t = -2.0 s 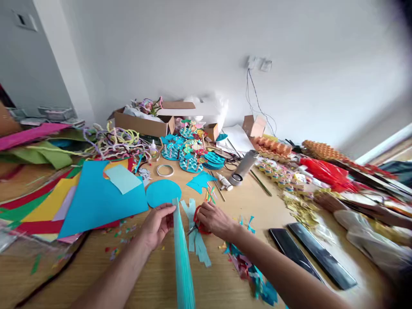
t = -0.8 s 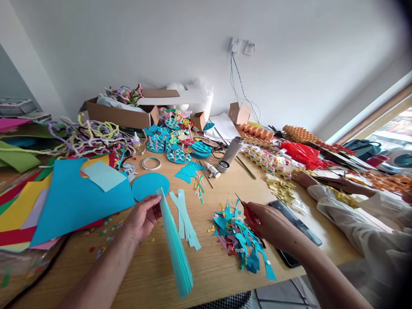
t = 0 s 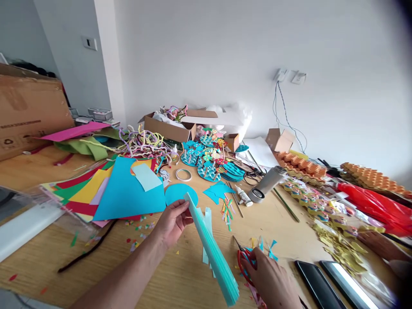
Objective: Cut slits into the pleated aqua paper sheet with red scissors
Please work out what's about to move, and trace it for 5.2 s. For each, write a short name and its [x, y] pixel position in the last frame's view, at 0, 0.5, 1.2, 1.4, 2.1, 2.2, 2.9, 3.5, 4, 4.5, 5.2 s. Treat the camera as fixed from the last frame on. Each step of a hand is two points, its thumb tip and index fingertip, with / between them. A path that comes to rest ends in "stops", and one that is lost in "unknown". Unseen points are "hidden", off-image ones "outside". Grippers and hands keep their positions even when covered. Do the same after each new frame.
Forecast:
pleated aqua paper sheet: [211, 248] [206, 240] [205, 228] [205, 221] [204, 217] [207, 216] [197, 210] [213, 201] [218, 217] [205, 238] [207, 253]
red-handled scissors: [245, 259] [245, 273] stops
left hand: [190, 203]/[190, 203] [189, 200]/[193, 202] [193, 204]/[194, 204] [188, 201]/[188, 198] [184, 195]/[183, 194] [189, 200]/[189, 197] [173, 192]/[169, 202] [188, 201]/[178, 212] [190, 206]/[180, 214] [183, 197]/[173, 208] [188, 202]/[174, 215]
right hand: [246, 255]/[252, 266] [206, 241]/[203, 242] [217, 218]/[216, 226] [223, 214]/[221, 222] [230, 211]/[227, 219] [234, 210]/[230, 218] [228, 211]/[226, 221] [243, 210]/[237, 216] [246, 209]/[238, 212] [237, 212]/[236, 227] [246, 207]/[242, 226]

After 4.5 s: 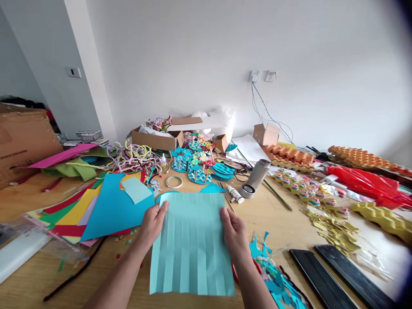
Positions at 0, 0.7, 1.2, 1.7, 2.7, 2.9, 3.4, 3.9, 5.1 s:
pleated aqua paper sheet: [192, 241] [194, 256] [192, 256] [195, 211] [191, 221] [190, 225] [196, 216] [206, 206] [204, 208]
left hand: [169, 204]/[161, 217] [174, 208]/[161, 223] [170, 205]/[172, 214] [173, 205]/[165, 218] [165, 201]/[166, 210] [158, 197]/[166, 199] [166, 201]/[168, 212] [174, 209]/[173, 222] [173, 209]/[175, 223]
right hand: [220, 210]/[222, 226] [229, 204]/[228, 223] unknown

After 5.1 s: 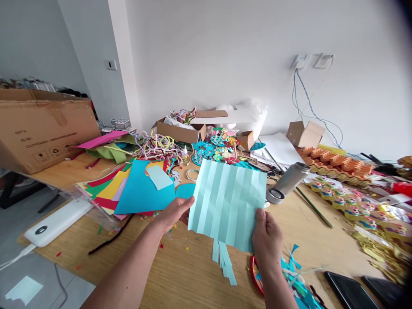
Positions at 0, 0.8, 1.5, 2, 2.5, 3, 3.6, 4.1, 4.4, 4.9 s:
pleated aqua paper sheet: [228, 204] [214, 194] [214, 191] [213, 192] [210, 188] [213, 184] [218, 180] [205, 181] [193, 174] [190, 175]
red-handled scissors: [257, 274] [257, 274] [265, 268] [305, 248] [258, 219] [261, 220] [262, 226] [251, 225] [246, 226] [224, 230]
left hand: [196, 200]/[196, 214] [197, 206]/[202, 205] [196, 203]/[202, 199] [196, 203]/[202, 199] [193, 197]/[196, 197] [184, 188]/[189, 188] [203, 205]/[207, 211] [208, 206]/[215, 212] [196, 198]/[203, 200] [198, 200]/[203, 206]
right hand: [259, 210]/[255, 224] [274, 214]/[268, 220] [270, 273]/[266, 269] [288, 236]/[288, 240] [242, 213]/[248, 214] [246, 214]/[253, 211] [246, 218]/[251, 216] [235, 219]/[239, 217] [238, 216]/[232, 215] [216, 227]/[214, 239]

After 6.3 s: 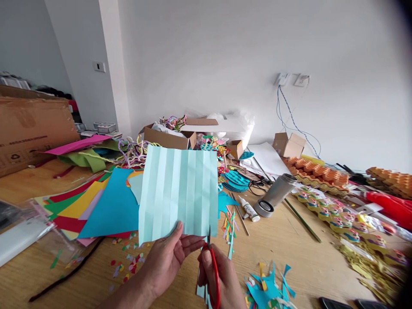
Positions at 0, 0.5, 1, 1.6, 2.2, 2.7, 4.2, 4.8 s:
pleated aqua paper sheet: [179, 193] [178, 194] [178, 194] [178, 197] [179, 197] [179, 199] [183, 202] [183, 202]
left hand: [183, 222]/[189, 237] [184, 222]/[193, 234] [185, 224]/[192, 232] [189, 231]/[191, 234] [189, 230]/[193, 231] [190, 231]/[193, 234] [192, 234]/[197, 235] [192, 234]/[197, 234]

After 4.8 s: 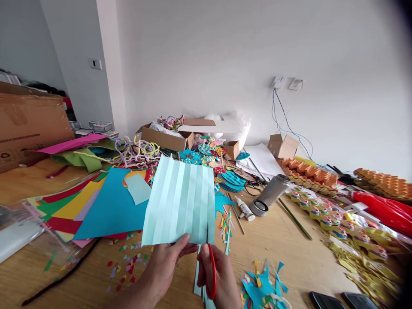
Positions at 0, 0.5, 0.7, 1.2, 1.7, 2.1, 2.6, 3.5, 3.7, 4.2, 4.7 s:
left hand: [190, 233]/[195, 233] [190, 233]/[195, 234] [190, 233]/[195, 232] [190, 234]/[194, 233] [190, 234]/[194, 232] [189, 234]/[194, 231] [190, 233]/[194, 233] [194, 237]/[197, 236] [194, 238]/[196, 238] [195, 240]/[196, 237] [196, 241]/[197, 236]
right hand: [204, 242]/[198, 262] [202, 243]/[199, 264] [202, 243]/[200, 265] [201, 243]/[199, 263] [200, 243]/[199, 263] [201, 243]/[200, 263] [199, 243]/[200, 263] [201, 240]/[203, 258] stops

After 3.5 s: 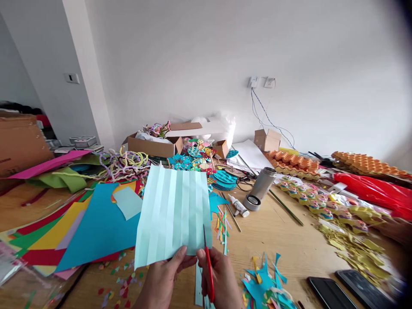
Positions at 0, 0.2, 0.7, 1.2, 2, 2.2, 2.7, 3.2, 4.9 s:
pleated aqua paper sheet: [174, 213] [175, 213] [177, 215] [178, 215] [180, 216] [180, 216] [182, 218] [183, 219] [187, 221]
red-handled scissors: [208, 259] [208, 259] [210, 257] [210, 257] [211, 255] [212, 256] [213, 255] [214, 254] [217, 250]
left hand: [187, 245]/[191, 244] [188, 247]/[191, 245] [190, 248]/[191, 245] [191, 250]/[192, 243] [190, 250]/[191, 242] [191, 249]/[194, 247] [193, 252]/[194, 249] [193, 251]/[194, 252] [197, 256]/[196, 253]
right hand: [196, 247]/[200, 266] [197, 247]/[201, 265] [200, 244]/[202, 264] [200, 245]/[203, 265] [200, 244]/[205, 262] [201, 243]/[205, 263] [203, 241]/[206, 262] [203, 241]/[207, 260] [208, 239]/[215, 260]

